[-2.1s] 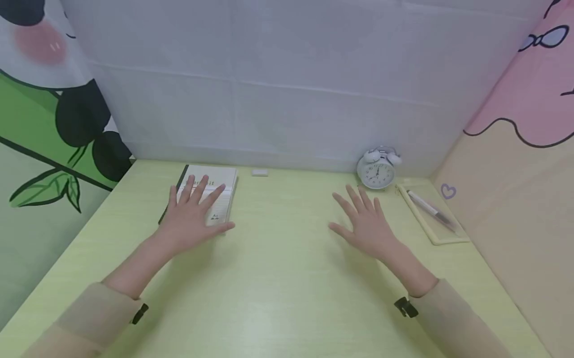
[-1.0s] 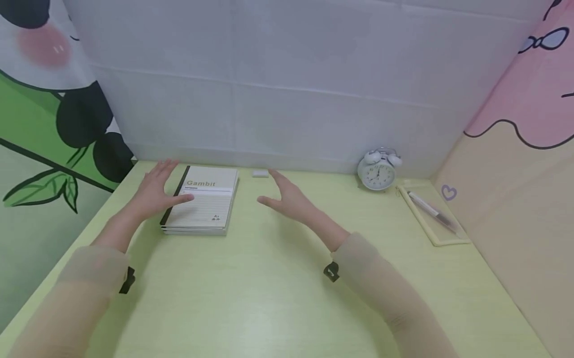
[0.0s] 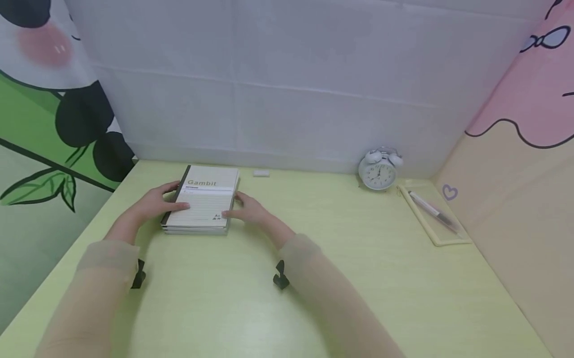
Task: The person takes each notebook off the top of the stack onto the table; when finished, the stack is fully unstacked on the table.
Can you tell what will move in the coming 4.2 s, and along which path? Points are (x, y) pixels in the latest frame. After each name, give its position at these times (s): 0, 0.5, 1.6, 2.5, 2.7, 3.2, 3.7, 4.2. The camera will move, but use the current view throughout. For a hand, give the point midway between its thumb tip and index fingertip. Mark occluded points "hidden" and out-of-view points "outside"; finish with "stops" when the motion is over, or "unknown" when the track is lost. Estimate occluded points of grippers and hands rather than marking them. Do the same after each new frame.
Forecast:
cream Gambit notebook with black spine: (203, 196) (204, 196) (226, 186) (259, 197) (261, 201) (265, 204) stops
left hand: (179, 192) (180, 188) (195, 183) (229, 197) (233, 201) (238, 207) (239, 209) (230, 203)
right hand: (221, 201) (220, 203) (246, 189) (276, 205) (278, 208) (281, 212) (281, 214) (273, 208)

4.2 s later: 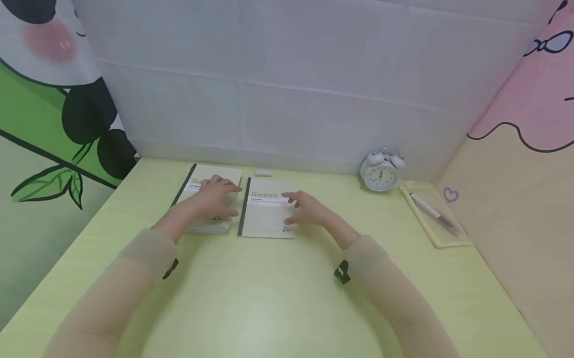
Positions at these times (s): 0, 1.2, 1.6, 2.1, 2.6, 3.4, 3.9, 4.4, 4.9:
cream Gambit notebook with black spine: (205, 196) (205, 194) (206, 195) (209, 193) (221, 190) (256, 182) (282, 183) (307, 189) (321, 198)
left hand: (233, 202) (179, 195) (180, 195) (182, 192) (192, 188) (224, 181) (252, 184) (277, 191) (292, 201)
right hand: (275, 207) (222, 207) (220, 207) (221, 207) (234, 202) (270, 196) (296, 196) (320, 202) (335, 208)

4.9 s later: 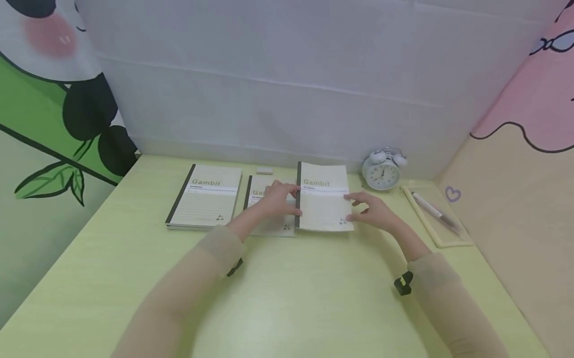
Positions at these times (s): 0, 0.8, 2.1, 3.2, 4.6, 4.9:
left hand: (294, 200) (300, 212) (286, 200) (204, 178) (183, 196) (182, 196)
right hand: (337, 207) (341, 216) (324, 202) (273, 187) (230, 201) (227, 202)

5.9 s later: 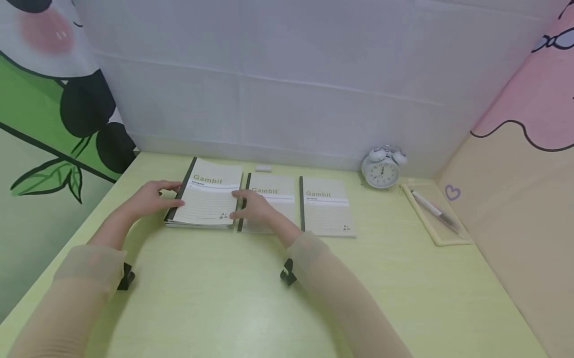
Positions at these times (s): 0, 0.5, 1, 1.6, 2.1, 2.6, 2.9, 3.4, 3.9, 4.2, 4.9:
cream Gambit notebook with black spine: (208, 191) (215, 187) (230, 181) (257, 172) (278, 173) (305, 192) (325, 205) (366, 229) (382, 254) (386, 269) (385, 285)
left hand: (178, 192) (185, 186) (200, 183) (224, 172) (245, 173) (269, 190) (286, 202) (323, 226) (341, 250) (342, 267) (338, 284)
right hand: (224, 203) (232, 201) (247, 195) (274, 186) (296, 186) (326, 202) (349, 216) (390, 235) (405, 259) (409, 271) (407, 283)

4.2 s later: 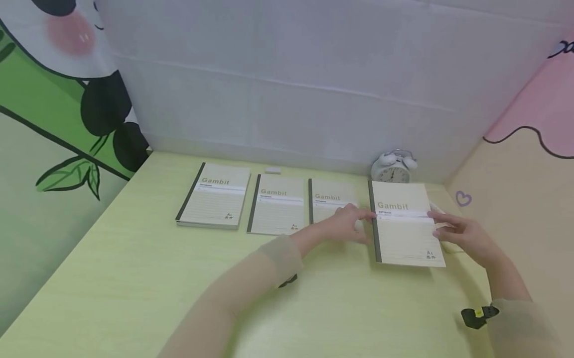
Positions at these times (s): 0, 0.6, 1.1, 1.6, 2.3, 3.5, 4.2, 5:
cream Gambit notebook with black spine: (405, 222) (404, 237) (400, 229) (395, 222) stops
left hand: (365, 228) (361, 245) (364, 238) (361, 232) (360, 232) (332, 200) (292, 186) (225, 175)
right hand: (421, 223) (420, 236) (415, 228) (405, 223) (403, 224) (372, 191) (328, 184) (277, 180)

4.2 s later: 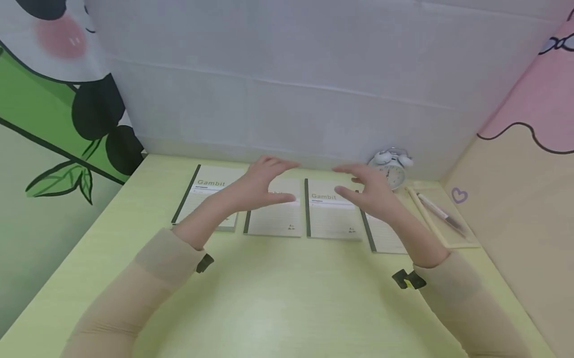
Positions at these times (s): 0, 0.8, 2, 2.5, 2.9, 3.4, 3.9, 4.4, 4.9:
cream Gambit notebook with black spine: (211, 195) (211, 195) (211, 195) (213, 194) (214, 192) (216, 188) (212, 192) (209, 206) (209, 234)
left hand: (291, 181) (223, 174) (189, 186) (189, 190) (190, 187) (188, 180) (185, 181) (184, 194) (183, 221)
right hand: (326, 178) (275, 177) (233, 196) unknown

